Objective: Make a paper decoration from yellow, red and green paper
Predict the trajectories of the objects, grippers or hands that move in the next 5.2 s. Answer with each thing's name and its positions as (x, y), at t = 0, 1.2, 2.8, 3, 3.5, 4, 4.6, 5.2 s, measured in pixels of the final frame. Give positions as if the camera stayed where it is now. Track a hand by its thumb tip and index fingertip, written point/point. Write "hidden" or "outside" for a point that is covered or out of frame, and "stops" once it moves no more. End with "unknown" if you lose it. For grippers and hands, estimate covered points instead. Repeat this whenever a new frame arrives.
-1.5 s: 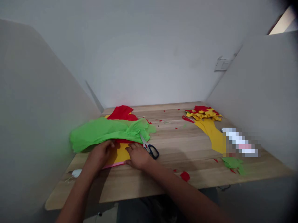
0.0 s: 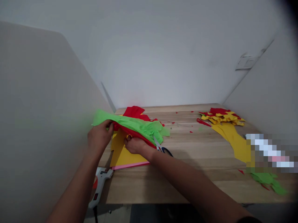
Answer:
yellow paper sheet: (127, 155) hidden (128, 157) (128, 157) (127, 157) (129, 157) (127, 156) (185, 142)
green crepe paper sheet: (130, 125) (130, 125) (131, 128) (131, 128) (130, 129) (132, 129) (133, 128) (125, 131)
large red paper sheet: (130, 132) (135, 135) (121, 140) (120, 140) (118, 137) (119, 139) (123, 139) (121, 150)
left hand: (113, 124)/(113, 123) (115, 125)/(113, 126) (116, 140)/(113, 136) (117, 137)/(114, 134) (104, 135)/(109, 132) (108, 140)/(112, 139) (113, 137)/(115, 136) unknown

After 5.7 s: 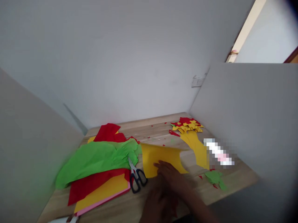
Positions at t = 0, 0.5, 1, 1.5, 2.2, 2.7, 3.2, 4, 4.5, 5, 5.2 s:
yellow paper sheet: (161, 159) (158, 165) (158, 165) (158, 165) (158, 165) (158, 165) (158, 165) (168, 170) (175, 205) (170, 181) (168, 182)
small red paper scrap: (173, 208) (158, 166) (149, 139) (154, 143) hidden hidden hidden hidden hidden hidden hidden
left hand: (171, 209)/(170, 198) (165, 203)/(165, 205) (150, 139)/(149, 139) (153, 143)/(151, 144) (158, 148)/(157, 161) (160, 147)/(159, 163) (162, 155)/(167, 158) (147, 181)/(149, 178) outside (153, 194)/(148, 179) (151, 193)/(145, 179)
right hand: (161, 173)/(156, 176) (160, 179)/(158, 180) (151, 139)/(150, 138) (155, 140)/(155, 142) (156, 141)/(149, 151) (156, 139)/(148, 152) unknown

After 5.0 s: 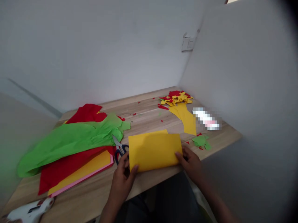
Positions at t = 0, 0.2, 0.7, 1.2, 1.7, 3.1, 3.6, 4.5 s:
yellow paper sheet: (155, 151) (153, 152) (153, 157) (152, 157) (150, 151) (145, 143) (145, 144) (146, 146)
left hand: (136, 165)/(132, 153) (134, 164)/(129, 153) (146, 145)/(147, 138) (161, 141)/(155, 135) (155, 137)/(155, 131) (144, 122)/(142, 120) stops
right hand: (176, 153)/(175, 151) (175, 150)/(176, 142) (175, 150)/(174, 141) (173, 148)/(172, 140) (175, 138)/(181, 130) (151, 117)/(154, 120) stops

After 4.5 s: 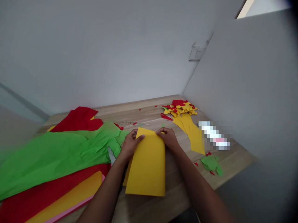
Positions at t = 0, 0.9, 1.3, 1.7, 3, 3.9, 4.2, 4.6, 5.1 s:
yellow paper sheet: (147, 163) (148, 156) (148, 156) (148, 156) (149, 155) (162, 179) outside hidden hidden
left hand: (146, 135)/(143, 132) (143, 133)/(146, 133) (144, 133)/(146, 132) (144, 133)/(146, 133) (142, 132)/(145, 132) (148, 141)/(153, 143) (162, 220)/(163, 202) unknown
right hand: (157, 132)/(159, 135) (159, 128)/(159, 129) (158, 127)/(161, 131) (159, 127)/(162, 131) (159, 128)/(160, 128) (180, 139)/(177, 141) (218, 194)/(209, 191) unknown

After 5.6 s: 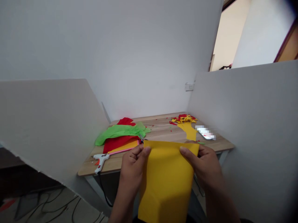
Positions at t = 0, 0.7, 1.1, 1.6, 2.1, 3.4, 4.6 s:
yellow paper sheet: (168, 181) (165, 190) (162, 192) (157, 190) (151, 184) (141, 154) (143, 141)
left hand: (152, 148)/(153, 151) (151, 154)/(152, 161) (149, 157)/(148, 167) (143, 152)/(140, 163) (140, 146)/(138, 145) (155, 120)/(154, 122) (131, 126)/(129, 128)
right hand: (180, 149)/(178, 151) (176, 159)/(181, 166) (174, 159)/(181, 168) (175, 156)/(178, 167) (171, 148)/(173, 158) (156, 141)/(158, 146) (156, 144)/(155, 140)

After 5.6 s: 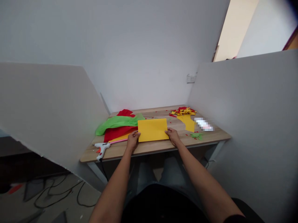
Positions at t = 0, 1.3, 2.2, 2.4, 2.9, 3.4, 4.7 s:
yellow paper sheet: (153, 130) (153, 135) (154, 136) (154, 135) (154, 129) (151, 126) (163, 128)
left hand: (141, 133)/(139, 131) (142, 131)/(141, 132) (142, 131)/(142, 133) (142, 131)/(142, 133) (145, 133)/(144, 132) (142, 131)/(142, 131) (162, 143)/(163, 138)
right hand: (164, 131)/(165, 129) (164, 128)/(166, 131) (164, 128)/(167, 132) (164, 128)/(166, 132) (167, 126)/(166, 128) (165, 128)/(165, 130) (171, 129)/(172, 127)

